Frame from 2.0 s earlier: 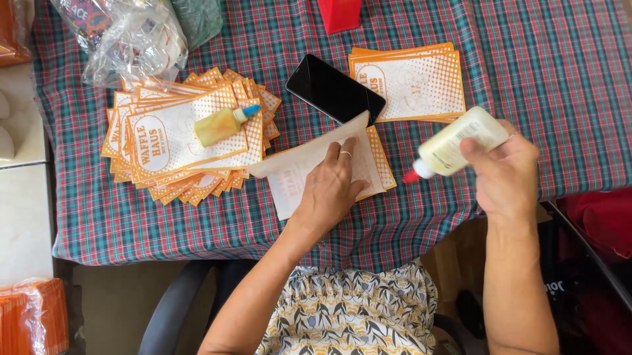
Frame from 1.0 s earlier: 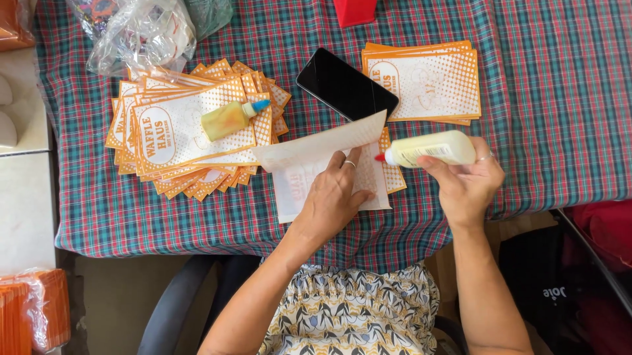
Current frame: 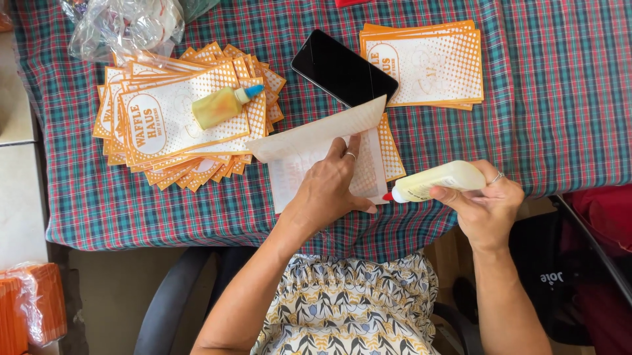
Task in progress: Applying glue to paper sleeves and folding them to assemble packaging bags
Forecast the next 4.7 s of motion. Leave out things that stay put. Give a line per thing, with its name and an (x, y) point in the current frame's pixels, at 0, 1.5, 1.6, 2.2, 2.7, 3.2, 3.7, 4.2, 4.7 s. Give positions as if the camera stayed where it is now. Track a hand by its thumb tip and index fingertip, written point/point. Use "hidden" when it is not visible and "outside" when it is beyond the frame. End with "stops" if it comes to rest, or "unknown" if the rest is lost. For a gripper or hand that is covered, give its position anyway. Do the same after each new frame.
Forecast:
large white glue bottle with red tip: (437, 182) (394, 179) (448, 157) (463, 138) stops
orange and white Waffle Haus paper sleeve: (324, 163) (314, 155) (316, 152) (326, 168) (326, 168) (326, 168) (325, 168) (327, 168) (332, 170)
left hand: (376, 212)/(352, 133) (332, 127)/(349, 168) (348, 153)/(347, 182) (328, 222)/(324, 223) (291, 207)/(300, 202) (292, 206)/(300, 201) (291, 213)/(295, 206) (319, 203)/(292, 206) (287, 173)/(292, 139)
right hand: (432, 190)/(450, 173) (392, 186)/(410, 169) (459, 158)/(472, 133) (434, 148)/(433, 156) (378, 191)/(371, 192) (376, 192)/(371, 194) (375, 188)/(371, 184) (381, 196)/(372, 134) (381, 196)/(367, 133)

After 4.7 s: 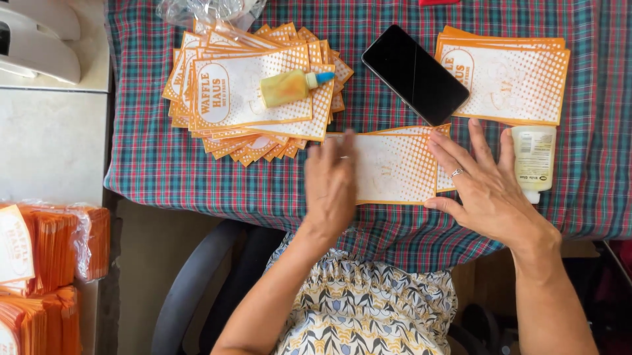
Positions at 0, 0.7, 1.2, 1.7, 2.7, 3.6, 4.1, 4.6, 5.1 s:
large white glue bottle with red tip: (533, 162) (533, 162) (533, 162) (533, 162) (533, 162) (533, 162) (548, 158) (510, 166) (562, 186)
small yellow glue bottle with blue tip: (291, 87) (288, 85) (149, 24) (271, 68) (271, 76) stops
orange and white Waffle Haus paper sleeve: (383, 170) (378, 176) (347, 85) (272, 87) stops
orange and white Waffle Haus paper sleeve: (450, 151) (450, 151) (450, 151) (450, 151) (398, 159) (391, 166) (388, 157) stops
left hand: (335, 165)/(348, 131) (278, 106)/(271, 59) (166, 58)/(115, 23) (314, 103)/(295, 73) (391, 183)/(390, 183) (425, 177)/(427, 153) (432, 182)/(424, 130) stops
right hand: (429, 206)/(431, 138) (375, 222)/(374, 180) (370, 120)/(329, 101) (440, 120)/(431, 100) (499, 172)/(482, 155) (532, 163)/(573, 137) (534, 167)/(565, 147) (498, 170)/(527, 166) (527, 181)/(563, 172)

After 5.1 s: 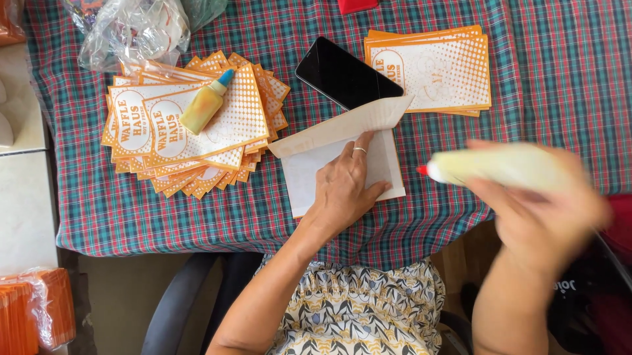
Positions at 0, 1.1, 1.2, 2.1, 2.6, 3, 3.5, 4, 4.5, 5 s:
large white glue bottle with red tip: (494, 168) (454, 159) (452, 154) (470, 183) (415, 200) (343, 213) (486, 147) (473, 145) stops
orange and white Waffle Haus paper sleeve: (341, 161) (339, 163) (340, 162) (340, 164) (343, 171) stops
left hand: (388, 184)/(369, 131) (389, 184)/(370, 132) (390, 184)/(370, 132) (389, 184)/(370, 132) (380, 175)/(362, 169) (373, 158)/(374, 161) (372, 244)/(372, 245) (311, 215)/(315, 209) (313, 214)/(314, 204) (335, 220)/(333, 196)
right hand: (463, 168)/(493, 153) (442, 164)/(478, 158) (441, 158)/(474, 155) (461, 190)/(493, 182) (402, 208)/(432, 192) (331, 222)/(348, 203) (487, 139)/(513, 116) (401, 193)/(390, 193) (398, 192)/(391, 186) (401, 196)/(388, 137)

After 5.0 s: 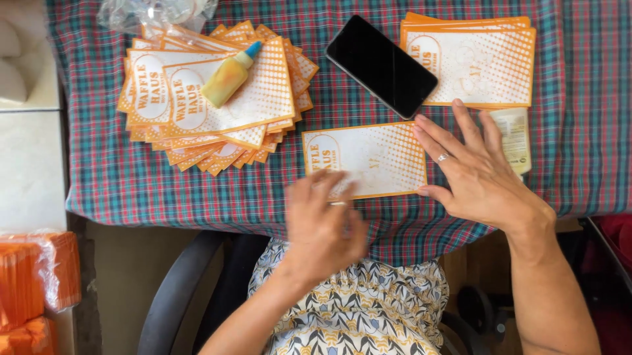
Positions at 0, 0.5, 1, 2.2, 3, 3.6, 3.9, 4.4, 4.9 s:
orange and white Waffle Haus paper sleeve: (364, 161) (361, 162) (343, 200) (239, 88) stops
orange and white Waffle Haus paper sleeve: (469, 66) (469, 66) (469, 66) (469, 68) (384, 145) (373, 150) (372, 153) (369, 155) (369, 158)
left hand: (354, 209)/(356, 183) (307, 161)/(303, 128) (249, 96)/(211, 54) (280, 93)/(267, 72) (382, 176)/(386, 155) (377, 191)/(375, 173) (377, 189)/(373, 177) (363, 171)/(355, 169) (443, 239)/(430, 228)
right hand: (422, 191)/(417, 126) (419, 193)/(410, 125) (367, 219)/(337, 202) (497, 74)/(529, 58) (417, 149)/(420, 142) (468, 145)/(464, 132) (470, 153)/(464, 139) (472, 159)/(458, 159) (447, 166)/(414, 140)

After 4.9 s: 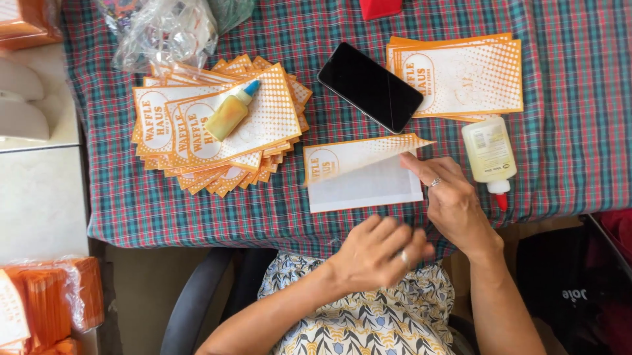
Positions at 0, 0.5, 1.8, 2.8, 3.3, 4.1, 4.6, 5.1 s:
large white glue bottle with red tip: (490, 156) (491, 158) (453, 154) (464, 201) (405, 215) (487, 167) (471, 161) (471, 161)
orange and white Waffle Haus paper sleeve: (364, 174) (358, 177) (347, 178) (346, 179) (344, 185) (349, 182) stops
left hand: (435, 248)/(423, 238) (390, 189)/(381, 153) (381, 195)/(375, 144) (384, 195)/(377, 147) (373, 171)/(366, 171) (370, 248)/(376, 244) (315, 214)/(320, 211) (315, 214)/(320, 209)
right hand: (437, 178)/(404, 156) (484, 174)/(515, 137) (435, 160)/(461, 145) (449, 210)/(471, 195) (394, 221)/(410, 208) (494, 165)/(528, 128) (400, 207)/(389, 208) (392, 200)/(389, 188)

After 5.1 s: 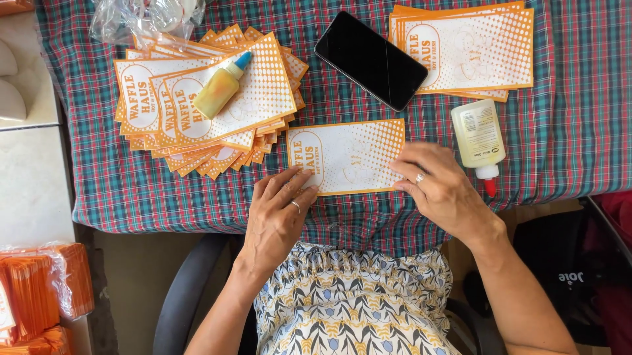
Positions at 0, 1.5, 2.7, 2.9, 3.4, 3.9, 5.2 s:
small yellow glue bottle with blue tip: (220, 90) (93, 56) (213, 93) stops
orange and white Waffle Haus paper sleeve: (347, 158) (262, 87) (227, 95) stops
orange and white Waffle Haus paper sleeve: (467, 51) (467, 51) (550, 39) (386, 129) (359, 145) (349, 156) (342, 152)
left hand: (312, 194)/(317, 189) (114, 88)/(66, 65) (290, 128)/(293, 120) (386, 183)/(389, 163) (365, 182)/(361, 172) (363, 204)/(355, 183) (388, 197)/(388, 197)
right hand: (392, 179)/(390, 167) (305, 113)/(268, 99) (586, 66)/(607, 74) (433, 126)/(440, 119) (447, 145)/(442, 135) (450, 158)/(444, 147) (406, 172)/(373, 152)

